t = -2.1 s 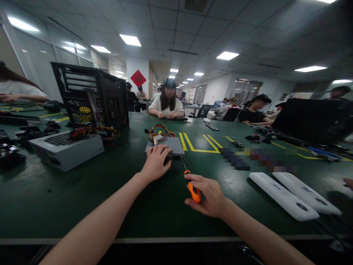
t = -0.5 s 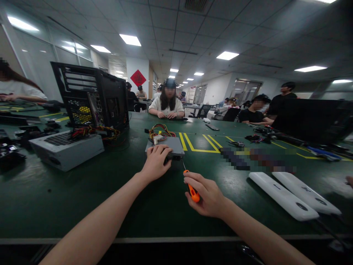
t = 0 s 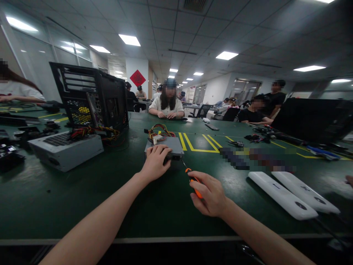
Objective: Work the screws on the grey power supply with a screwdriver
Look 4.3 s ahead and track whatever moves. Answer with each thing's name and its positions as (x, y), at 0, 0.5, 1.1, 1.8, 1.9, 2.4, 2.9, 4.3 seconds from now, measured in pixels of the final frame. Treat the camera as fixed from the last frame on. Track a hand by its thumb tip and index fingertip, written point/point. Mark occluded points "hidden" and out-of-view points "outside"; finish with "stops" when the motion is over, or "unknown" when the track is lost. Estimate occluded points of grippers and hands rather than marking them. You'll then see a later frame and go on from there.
left hand: (169, 160)/(172, 151) (169, 160)/(172, 151) (169, 160)/(172, 151) (169, 160)/(172, 151) (169, 160)/(173, 151) (170, 161)/(174, 151) (174, 162)/(176, 152) (178, 160)/(175, 152)
right hand: (192, 193)/(190, 187) (189, 199)/(184, 185) (190, 199)/(183, 188) (189, 199)/(188, 183) (187, 200)/(183, 185) (186, 198)/(185, 189) (186, 193)/(183, 188) (184, 198)/(189, 186)

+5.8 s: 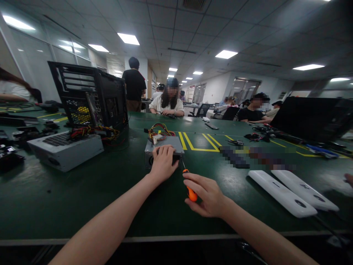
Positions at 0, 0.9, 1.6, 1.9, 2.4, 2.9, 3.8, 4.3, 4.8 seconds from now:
orange-handled screwdriver: (189, 185) (190, 183) (191, 184) (189, 184) (188, 185) (190, 182) (187, 184) (191, 181) (196, 181)
right hand: (187, 201)/(185, 185) (191, 198)/(185, 183) (186, 197)/(187, 185) (187, 197)/(183, 183) (185, 199)/(182, 186) (188, 194)/(184, 183) (187, 199)/(183, 184) (187, 190)/(187, 180) (189, 182)/(189, 174)

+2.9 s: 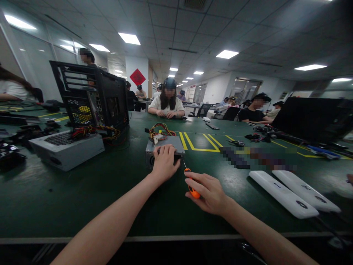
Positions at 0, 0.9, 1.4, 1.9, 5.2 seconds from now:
orange-handled screwdriver: (191, 183) (189, 184) (192, 181) (197, 181) (76, 128)
grey power supply with coloured wires: (165, 149) (165, 149) (164, 149) (165, 148) (81, 171)
right hand: (189, 194)/(185, 183) (188, 199)/(184, 184) (188, 190)/(189, 180) (190, 182)/(190, 174) (54, 155)/(62, 136)

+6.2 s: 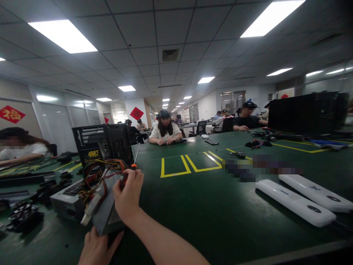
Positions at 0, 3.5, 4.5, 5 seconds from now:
orange-handled screwdriver: (133, 166) hidden (201, 179) (198, 180)
grey power supply with coloured wires: (112, 204) (141, 193) (181, 177) (178, 175)
left hand: (116, 233)/(113, 231) (125, 189)/(127, 189) (166, 178)/(167, 176) (174, 185)/(176, 185)
right hand: (122, 184)/(123, 175) (153, 175)/(154, 174) (194, 170)/(192, 170) (192, 170)/(190, 175)

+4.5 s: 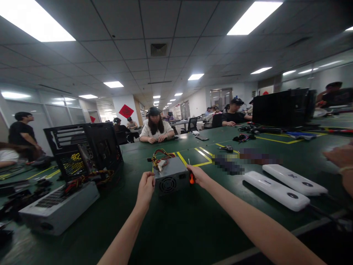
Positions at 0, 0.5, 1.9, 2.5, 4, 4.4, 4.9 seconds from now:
orange-handled screwdriver: (191, 176) (188, 177) (189, 179) (186, 164) (170, 182) (175, 187) (174, 182)
left hand: (155, 178)/(157, 176) (164, 185)/(166, 185) (162, 178)/(171, 179) (163, 179)/(160, 185) (164, 177)/(163, 191) (166, 179)/(177, 185) (163, 176)/(176, 183)
right hand: (184, 167)/(183, 168) (182, 167)/(180, 173) (185, 168)/(183, 173) (183, 171)/(182, 171) (169, 185)/(169, 191) (170, 182)/(171, 188) (170, 187)/(167, 187)

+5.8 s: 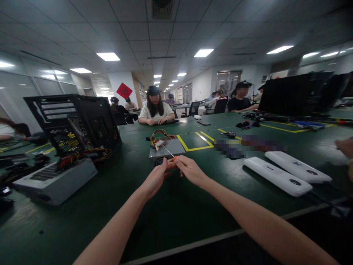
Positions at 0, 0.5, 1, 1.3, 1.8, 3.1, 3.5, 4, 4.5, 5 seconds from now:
orange-handled screwdriver: (175, 158) (174, 161) (175, 158) (177, 165) (184, 150) (185, 156) (182, 159) (181, 161) (173, 184) (171, 186)
left hand: (168, 157)/(181, 164) (161, 154)/(178, 166) (167, 157)/(181, 162) (169, 158)/(180, 166) (165, 160)/(167, 163) (166, 163)/(168, 166) (166, 182)/(170, 179) (167, 171)/(166, 173) (155, 155)/(157, 156) (157, 156)/(158, 157)
right hand: (174, 160)/(174, 168) (171, 163)/(169, 169) (174, 161)/(175, 168) (177, 154)/(174, 167) (181, 153)/(180, 151) (183, 151)/(178, 155) (180, 156)/(175, 158) (178, 157)/(174, 161) (167, 175)/(169, 182) (165, 180)/(168, 185)

